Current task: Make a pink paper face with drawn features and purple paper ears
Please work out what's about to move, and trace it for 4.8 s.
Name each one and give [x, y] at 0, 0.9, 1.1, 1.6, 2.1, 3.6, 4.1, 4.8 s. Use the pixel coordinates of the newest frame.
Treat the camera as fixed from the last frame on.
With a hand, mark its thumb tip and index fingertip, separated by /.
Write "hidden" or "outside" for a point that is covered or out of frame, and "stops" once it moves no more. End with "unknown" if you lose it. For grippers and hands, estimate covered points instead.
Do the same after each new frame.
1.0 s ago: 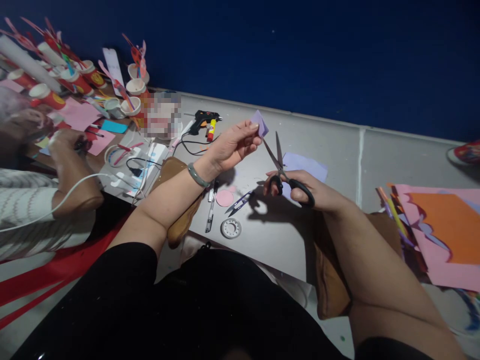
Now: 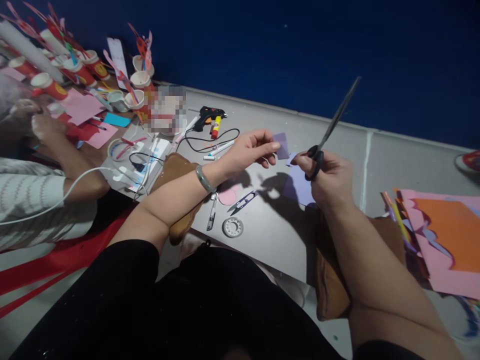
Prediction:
large black-handled scissors: [323, 143] [315, 149] [311, 151] [318, 153] [309, 159] [315, 150] [320, 152] [286, 172]
small folded purple paper: [281, 146] [291, 158] [290, 156] [267, 129] [276, 142] [291, 155] [278, 134] [266, 127]
left hand: [293, 138]/[271, 146] [300, 163]/[278, 150] [303, 167]/[282, 154] [280, 113]/[265, 135] [292, 129]/[265, 147] [294, 163]/[276, 146] [288, 131]/[271, 144] [269, 124]/[258, 136]
right hand: [289, 158]/[294, 164] [278, 166]/[296, 169] [277, 167]/[294, 170] [283, 172]/[296, 174] [278, 176]/[289, 179] [280, 164]/[296, 167] [282, 168]/[293, 171] [287, 198]/[280, 197]

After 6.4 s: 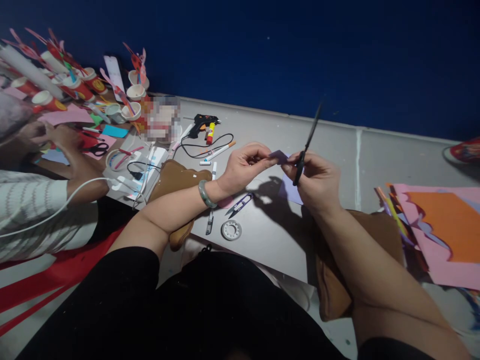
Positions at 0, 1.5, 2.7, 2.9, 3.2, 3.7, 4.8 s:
large black-handled scissors: [305, 152] [282, 172] stops
small folded purple paper: [278, 157] [253, 125] stops
left hand: [284, 161]/[269, 164] [254, 125]/[247, 132] [259, 127]/[250, 135] [260, 127]/[251, 136] [258, 125]/[250, 134] [258, 124]/[249, 133] [254, 128]/[250, 131]
right hand: [272, 164]/[288, 169] [288, 187]/[279, 198] [286, 186]/[279, 198] [289, 187]/[280, 197] [290, 188]/[279, 197] [284, 186]/[280, 199] [290, 187]/[281, 199]

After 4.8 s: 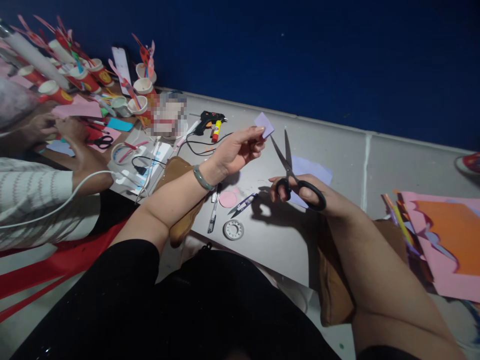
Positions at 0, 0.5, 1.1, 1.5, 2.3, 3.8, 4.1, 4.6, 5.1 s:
large black-handled scissors: [290, 174] [290, 174] [290, 174] [290, 174] [290, 174] [297, 167] [296, 164] [296, 165] [308, 157]
small folded purple paper: [265, 125] [265, 125] [265, 125] [265, 125] [267, 126] [278, 141] [278, 138] [279, 145] [266, 124]
left hand: [263, 127]/[259, 130] [263, 128]/[258, 131] [261, 126]/[261, 127] [265, 127]/[258, 132] [267, 127]/[260, 132] [296, 136]/[262, 151] [289, 136]/[261, 149] [294, 144]/[263, 155] [272, 122]/[259, 134]
right hand: [298, 190]/[286, 201] [296, 190]/[286, 201] [297, 191]/[285, 201] [297, 190]/[285, 200] [298, 192]/[284, 201] [311, 179]/[290, 198] [311, 174]/[298, 197] [314, 171]/[302, 196] unknown

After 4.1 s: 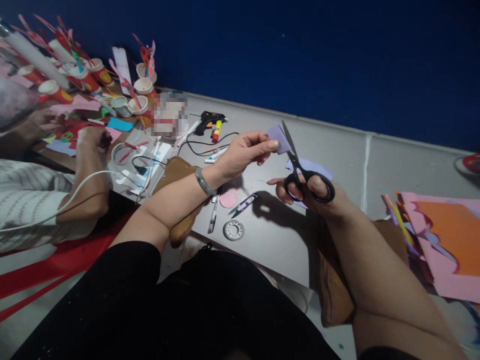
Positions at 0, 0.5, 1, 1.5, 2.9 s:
large black-handled scissors: [296, 165] [297, 165] [309, 158] [320, 151] [321, 150]
small folded purple paper: [278, 139] [280, 145] [267, 125] [287, 166] [279, 154]
left hand: [289, 136]/[262, 150] [295, 145]/[264, 156] [273, 123]/[259, 135] [301, 176]/[274, 171] [296, 160]/[267, 154]

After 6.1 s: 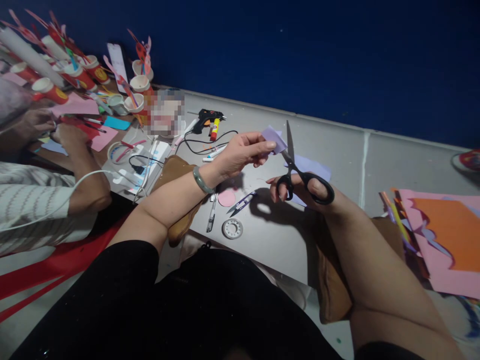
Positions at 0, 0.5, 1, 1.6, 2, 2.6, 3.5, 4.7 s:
large black-handled scissors: [293, 167] [296, 165] [297, 165] [296, 162] [294, 163] [380, 106] [321, 133] [299, 145]
small folded purple paper: [274, 139] [275, 143] [275, 144] [272, 142] [270, 140] [276, 152] [294, 153] [274, 159]
left hand: [288, 138]/[263, 149] [294, 147]/[268, 155] [295, 147]/[271, 155] [291, 143]/[269, 153] [284, 145]/[267, 152] [286, 160]/[273, 160] [273, 158]/[279, 160] [269, 167]/[280, 136]
right hand: [312, 180]/[283, 200] [321, 176]/[286, 201] [328, 173]/[289, 202] [324, 164]/[305, 198] [310, 168]/[304, 197] [398, 95]/[382, 140] [286, 147]/[297, 157] [276, 149]/[278, 154]

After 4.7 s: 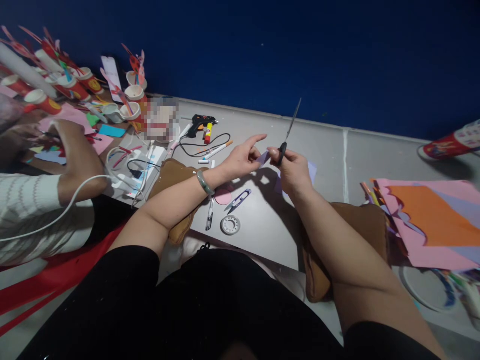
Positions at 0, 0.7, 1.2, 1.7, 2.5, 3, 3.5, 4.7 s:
large black-handled scissors: [286, 143] [266, 152] [259, 160] [281, 144] [291, 139] [288, 145] [285, 145] [296, 138]
small folded purple paper: [265, 157] hidden hidden [261, 154] [265, 146] [260, 145] [263, 149] [275, 148]
left hand: [260, 165]/[269, 136] [244, 165]/[249, 167] [245, 168]/[249, 171] [259, 154]/[257, 153] [268, 146]/[275, 154] [263, 141]/[265, 150] [270, 149]/[264, 158] [264, 139]/[255, 122]
right hand: [265, 147]/[268, 153] [256, 162]/[261, 166] [258, 171]/[265, 173] [259, 156]/[268, 159] [264, 151]/[273, 158] [262, 155]/[264, 147] [263, 155]/[263, 152] [272, 149]/[281, 158]

